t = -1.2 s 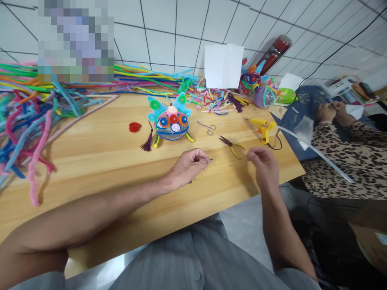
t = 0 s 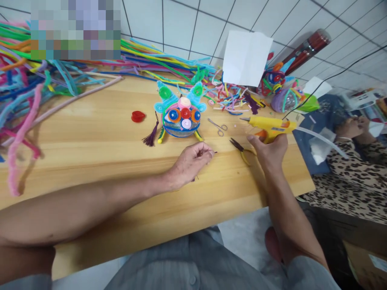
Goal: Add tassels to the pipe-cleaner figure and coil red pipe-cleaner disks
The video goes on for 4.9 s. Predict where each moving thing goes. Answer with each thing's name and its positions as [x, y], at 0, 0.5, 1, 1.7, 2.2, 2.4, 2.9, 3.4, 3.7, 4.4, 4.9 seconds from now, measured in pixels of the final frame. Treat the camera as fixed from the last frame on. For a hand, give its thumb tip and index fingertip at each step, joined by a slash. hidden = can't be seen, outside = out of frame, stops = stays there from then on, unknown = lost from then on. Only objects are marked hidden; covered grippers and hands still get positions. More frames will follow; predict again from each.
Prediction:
yellow hot glue gun: [272, 126] [254, 139] [247, 144] stops
right hand: [247, 133]/[261, 135] [239, 142]/[244, 145] [236, 149]/[239, 144] [239, 150]/[239, 145] stops

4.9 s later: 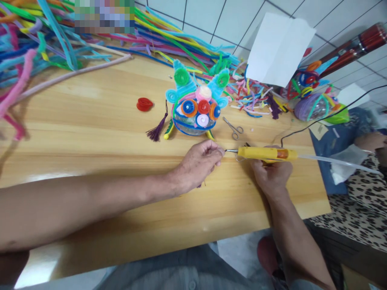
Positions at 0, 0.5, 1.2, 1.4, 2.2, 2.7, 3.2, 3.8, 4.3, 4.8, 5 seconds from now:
yellow hot glue gun: [267, 154] [266, 154] [282, 146] [324, 136] [305, 148] stops
dark purple tassel: [200, 185] [200, 185] [200, 185] [200, 183] [206, 181] [224, 176] [233, 186] [241, 178] [242, 179] [242, 175] [256, 169]
left hand: [225, 153]/[218, 157] [226, 153]/[218, 157] [226, 152]/[220, 159] [227, 153]/[220, 160] [234, 159]/[228, 162] [245, 170]/[242, 170] [244, 165]/[239, 164] [235, 161]/[232, 161] [233, 161]/[234, 160] [237, 172]/[240, 170] [236, 177]/[236, 179]
right hand: [254, 158]/[255, 152] [254, 158]/[254, 152] [260, 148]/[264, 151] [302, 142]/[306, 143] [292, 174]/[299, 171] [241, 169]/[240, 160] [236, 165]/[239, 158] [232, 164]/[231, 161] [234, 162]/[228, 162] [249, 159]/[248, 160] [260, 151]/[260, 153]

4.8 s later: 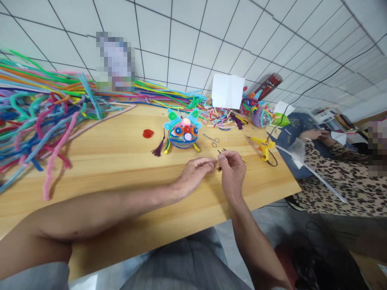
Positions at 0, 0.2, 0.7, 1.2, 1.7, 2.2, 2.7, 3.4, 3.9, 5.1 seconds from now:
colorful pipe-cleaner animal figure: [183, 132] [183, 132] [183, 132] [183, 132] [183, 132] [183, 129] [192, 120] [189, 127] stops
dark purple tassel: [220, 167] [226, 161] [211, 150] [214, 146] [215, 141] [215, 143] [231, 130] hidden hidden hidden
left hand: [215, 165]/[218, 164] [216, 168]/[217, 171] [215, 171]/[216, 173] [213, 156]/[213, 159] [187, 147]/[161, 114] [188, 142]/[174, 123] [193, 142]/[180, 108] [189, 149]/[176, 115] [187, 150]/[174, 113] [186, 150]/[177, 114]
right hand: [221, 155]/[221, 156] [225, 149]/[226, 150] [225, 143]/[224, 142] [220, 136]/[221, 136] [220, 134]/[220, 134] [220, 136]/[219, 137] [241, 112]/[238, 115] [234, 117]/[230, 122] [235, 117]/[232, 123] [236, 117]/[234, 121]

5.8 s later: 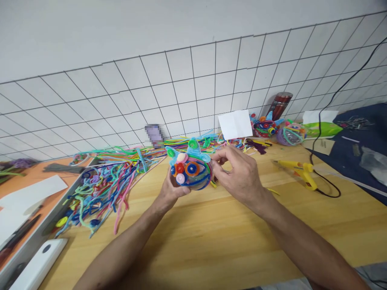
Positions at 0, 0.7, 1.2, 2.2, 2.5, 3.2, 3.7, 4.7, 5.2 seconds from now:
colorful pipe-cleaner animal figure: [190, 170] [190, 170] [190, 170] [189, 170] [189, 170] [182, 174] [180, 184] [181, 183] [183, 183]
dark purple tassel: [212, 176] [213, 176] [212, 176] [212, 176] [211, 177] [210, 187] [213, 199] [210, 194] [210, 194]
left hand: [189, 192]/[184, 160] [189, 192]/[184, 161] [189, 191]/[184, 160] [188, 191]/[183, 161] [189, 191]/[182, 161] [189, 204]/[168, 160] [177, 202]/[154, 173] [185, 208]/[160, 171] [186, 209]/[162, 169]
right hand: [218, 159]/[214, 164] [212, 160]/[212, 159] [210, 161]/[207, 160] [209, 162]/[207, 158] [209, 164]/[206, 158] [203, 177]/[202, 160] [205, 187]/[209, 171] [207, 183]/[209, 179] [208, 181]/[208, 179]

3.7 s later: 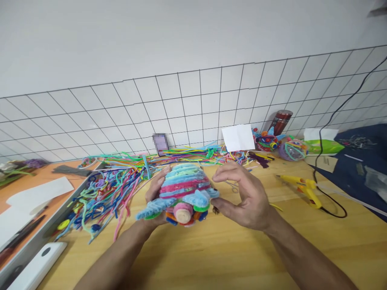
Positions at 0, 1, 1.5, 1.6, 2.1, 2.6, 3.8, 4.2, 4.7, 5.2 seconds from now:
dark purple tassel: [216, 209] [213, 204] [214, 204] [214, 204] [214, 202] [214, 203] [215, 202] [215, 202] [215, 202] [217, 205]
left hand: [181, 211]/[163, 181] [188, 217]/[167, 179] [188, 219]/[169, 178] stops
right hand: [209, 197]/[213, 183] [211, 193]/[213, 190] [212, 192]/[212, 190] [212, 191]/[212, 190] [212, 191]/[213, 188] [213, 188]/[214, 187] [214, 187]/[215, 187] [218, 190]/[215, 188] [228, 182]/[214, 188] [223, 183]/[215, 191]

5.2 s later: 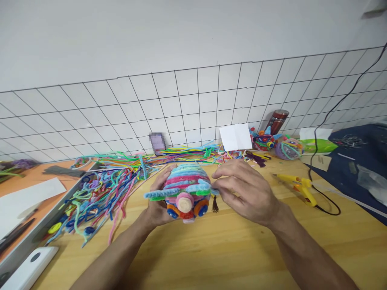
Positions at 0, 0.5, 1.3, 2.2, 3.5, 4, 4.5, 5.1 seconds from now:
colorful pipe-cleaner animal figure: [186, 192] [186, 193] [185, 191] [185, 190] [186, 188] [181, 180] [183, 179] [185, 181]
dark purple tassel: [215, 205] [214, 206] [212, 205] [214, 199] [210, 200] [207, 189] stops
left hand: [190, 214]/[170, 173] [191, 214]/[170, 174] [191, 215]/[171, 174] [189, 214]/[171, 173] [190, 214]/[174, 172] [189, 201]/[171, 166] stops
right hand: [221, 183]/[213, 191] [219, 184]/[214, 191] [227, 182]/[215, 189] [211, 186]/[214, 185] [210, 189]/[209, 175] [228, 172]/[226, 179] [227, 164]/[228, 169] [208, 178]/[208, 171]

